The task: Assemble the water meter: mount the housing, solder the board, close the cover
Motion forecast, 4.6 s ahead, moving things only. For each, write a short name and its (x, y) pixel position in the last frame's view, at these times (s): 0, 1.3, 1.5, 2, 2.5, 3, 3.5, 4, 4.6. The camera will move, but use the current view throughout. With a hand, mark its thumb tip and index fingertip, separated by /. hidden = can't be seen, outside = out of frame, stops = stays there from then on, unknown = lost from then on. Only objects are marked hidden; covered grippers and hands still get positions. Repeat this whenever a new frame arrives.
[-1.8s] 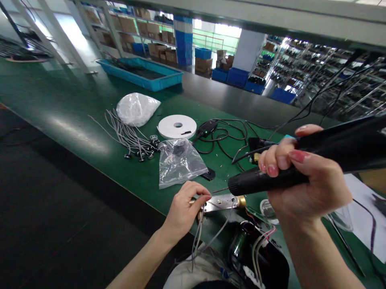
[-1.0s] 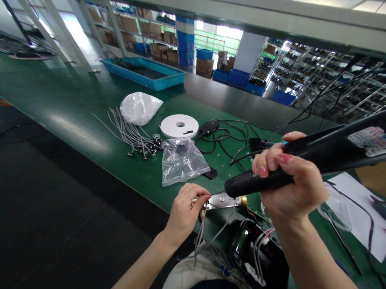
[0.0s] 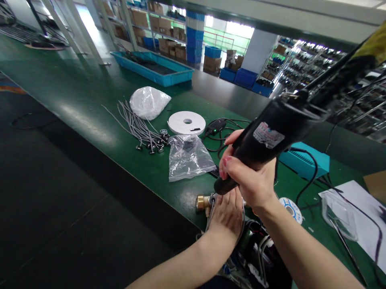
black electric screwdriver: (265, 142) (354, 138) (354, 144) (365, 159) (369, 183) outside outside outside (382, 194)
brass water meter body: (218, 201) (231, 200) (231, 200) (231, 200) (239, 203) (232, 202) stops
left hand: (236, 206)/(238, 190) (225, 167)/(225, 168) (235, 165)/(232, 160) (231, 168)/(230, 163) (240, 191)/(240, 194) (243, 206)/(246, 205) (245, 209)/(248, 205) (246, 207)/(247, 206) (240, 206)/(242, 195)
right hand: (223, 161)/(227, 147) (306, 143)/(318, 127) (305, 146)/(314, 129) (313, 160)/(322, 145) (314, 182)/(323, 165) (333, 187)/(346, 173) (334, 187)/(348, 175) (329, 186)/(342, 175) (322, 185)/(333, 173)

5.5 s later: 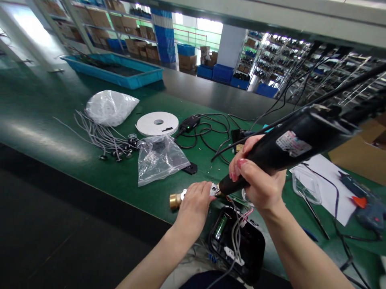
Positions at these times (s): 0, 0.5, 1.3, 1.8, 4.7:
black electric screwdriver: (280, 150) (266, 144) (283, 147) (282, 157) (260, 174)
right hand: (237, 161)/(245, 152) (231, 159)/(233, 137) (259, 148)/(264, 133) (262, 156)/(268, 139) (255, 161)/(267, 132)

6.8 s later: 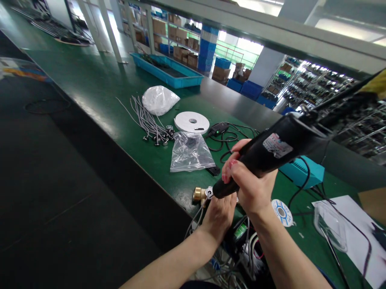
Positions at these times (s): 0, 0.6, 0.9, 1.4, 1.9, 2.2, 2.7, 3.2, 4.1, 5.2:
black electric screwdriver: (267, 153) (258, 113) (234, 134) (231, 140) stops
brass water meter body: (216, 194) (218, 196) (217, 199) (217, 196) (219, 195) (219, 195) (219, 195) (220, 195) (228, 203) (228, 203)
black oblong plastic housing: (213, 170) (213, 170) (213, 170) (212, 169) (214, 171) (216, 174) (220, 170) (207, 156) (207, 137) (238, 105)
clear plastic bag: (191, 153) (191, 153) (191, 153) (191, 153) (181, 144) (178, 143) (197, 181) stops
pair of gray sensor wires: hidden (241, 219) (241, 219) (241, 219) (241, 219) (241, 219) (241, 219) (228, 218) (267, 137) (270, 143)
left hand: (230, 201)/(236, 189) (228, 202)/(231, 188) (228, 200)/(232, 188) (224, 204)/(231, 192) (185, 161)/(194, 158) (180, 167)/(194, 162) (210, 175)/(215, 162) (205, 161)/(202, 153) (205, 142)/(201, 138) (225, 93)/(226, 116)
right hand: (228, 163)/(234, 152) (248, 102)/(248, 105) (228, 123)/(229, 125) (212, 162)/(216, 159) (220, 174)/(223, 172) (221, 163)/(222, 178) (230, 159)/(227, 174) (233, 209)/(227, 189) (264, 158)/(261, 170) (315, 164)/(291, 179)

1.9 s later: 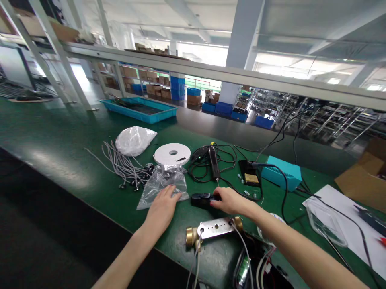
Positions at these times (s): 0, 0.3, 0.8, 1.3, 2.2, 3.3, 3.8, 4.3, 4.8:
brass water meter body: (215, 229) (215, 229) (215, 229) (215, 230) (221, 239) stops
black oblong plastic housing: (205, 201) (207, 204) (210, 199) (193, 189) (186, 173) (204, 143) (201, 172) (193, 189) (220, 175)
clear plastic bag: (163, 185) (158, 188) (170, 245) stops
pair of gray sensor wires: (245, 249) (245, 249) (245, 249) (232, 252) (242, 156) (245, 163) (248, 155) (244, 154) (221, 169)
left hand: (172, 199)/(181, 193) (167, 209)/(182, 197) (200, 209)/(202, 192) (191, 196)/(187, 187) (185, 180)/(182, 174) (190, 136)/(198, 152) (197, 134)/(207, 155) (210, 148)/(218, 168) (217, 146)/(215, 158)
right hand: (211, 203)/(214, 199) (210, 191)/(215, 207) (216, 185)/(218, 202) (231, 243)/(220, 221) (241, 183)/(243, 193) (276, 184)/(266, 200) (277, 178)/(262, 189) (275, 184)/(262, 196) (256, 205)/(242, 213)

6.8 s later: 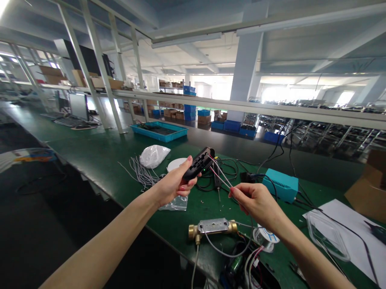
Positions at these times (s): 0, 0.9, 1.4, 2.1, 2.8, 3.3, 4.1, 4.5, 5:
black oblong plastic housing: (198, 165) (197, 165) (197, 166) (197, 170) (198, 172) (199, 173) (207, 170) (214, 179) (220, 176)
pair of gray sensor wires: (225, 180) (227, 176) (224, 181) (222, 181) (226, 177) (224, 178) (221, 177) (219, 168) (238, 150)
left hand: (192, 160)/(201, 176) (191, 160)/(198, 176) (190, 160)/(199, 178) (193, 165)/(198, 182) (194, 166)/(199, 185) (194, 166)/(200, 186) (202, 176)/(201, 181) (208, 184)/(210, 182) (220, 182)/(218, 173)
right hand: (230, 191)/(231, 203) (234, 187)/(234, 199) (230, 192)/(233, 206) (228, 192)/(228, 204) (231, 186)/(230, 198) (229, 188)/(228, 200) (224, 183)/(224, 197) (230, 177)/(225, 185) (236, 144)/(234, 149)

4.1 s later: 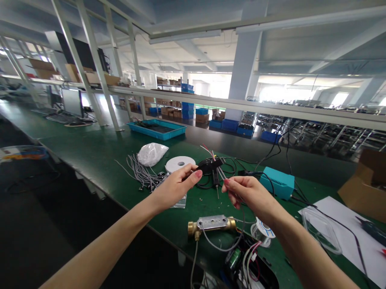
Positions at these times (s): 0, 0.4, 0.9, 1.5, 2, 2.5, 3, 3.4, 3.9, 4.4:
black oblong plastic housing: (207, 167) (214, 176) (220, 173) (215, 200) (214, 195) (214, 197) (214, 200) (212, 205) (212, 204) (210, 211)
pair of gray sensor wires: (221, 174) (220, 165) (238, 147) (238, 164) (229, 185) (231, 190) (227, 194) (226, 197) (224, 196) (223, 199)
left hand: (202, 173)/(201, 178) (209, 180)/(210, 179) (220, 178)/(218, 169) (215, 205)/(213, 198) (208, 201)/(197, 191) (225, 207)/(218, 206) (223, 215)/(219, 211) (216, 213)/(218, 215) (211, 223)/(215, 214) (213, 232)/(218, 223)
right hand: (224, 179)/(224, 193) (230, 173)/(225, 182) (237, 141)/(235, 146) (237, 164)/(234, 164) (226, 203)/(223, 199) (224, 205)/(222, 200) (224, 208)/(220, 205) (222, 213)/(218, 208) (222, 212)/(219, 208) (220, 220)/(218, 211)

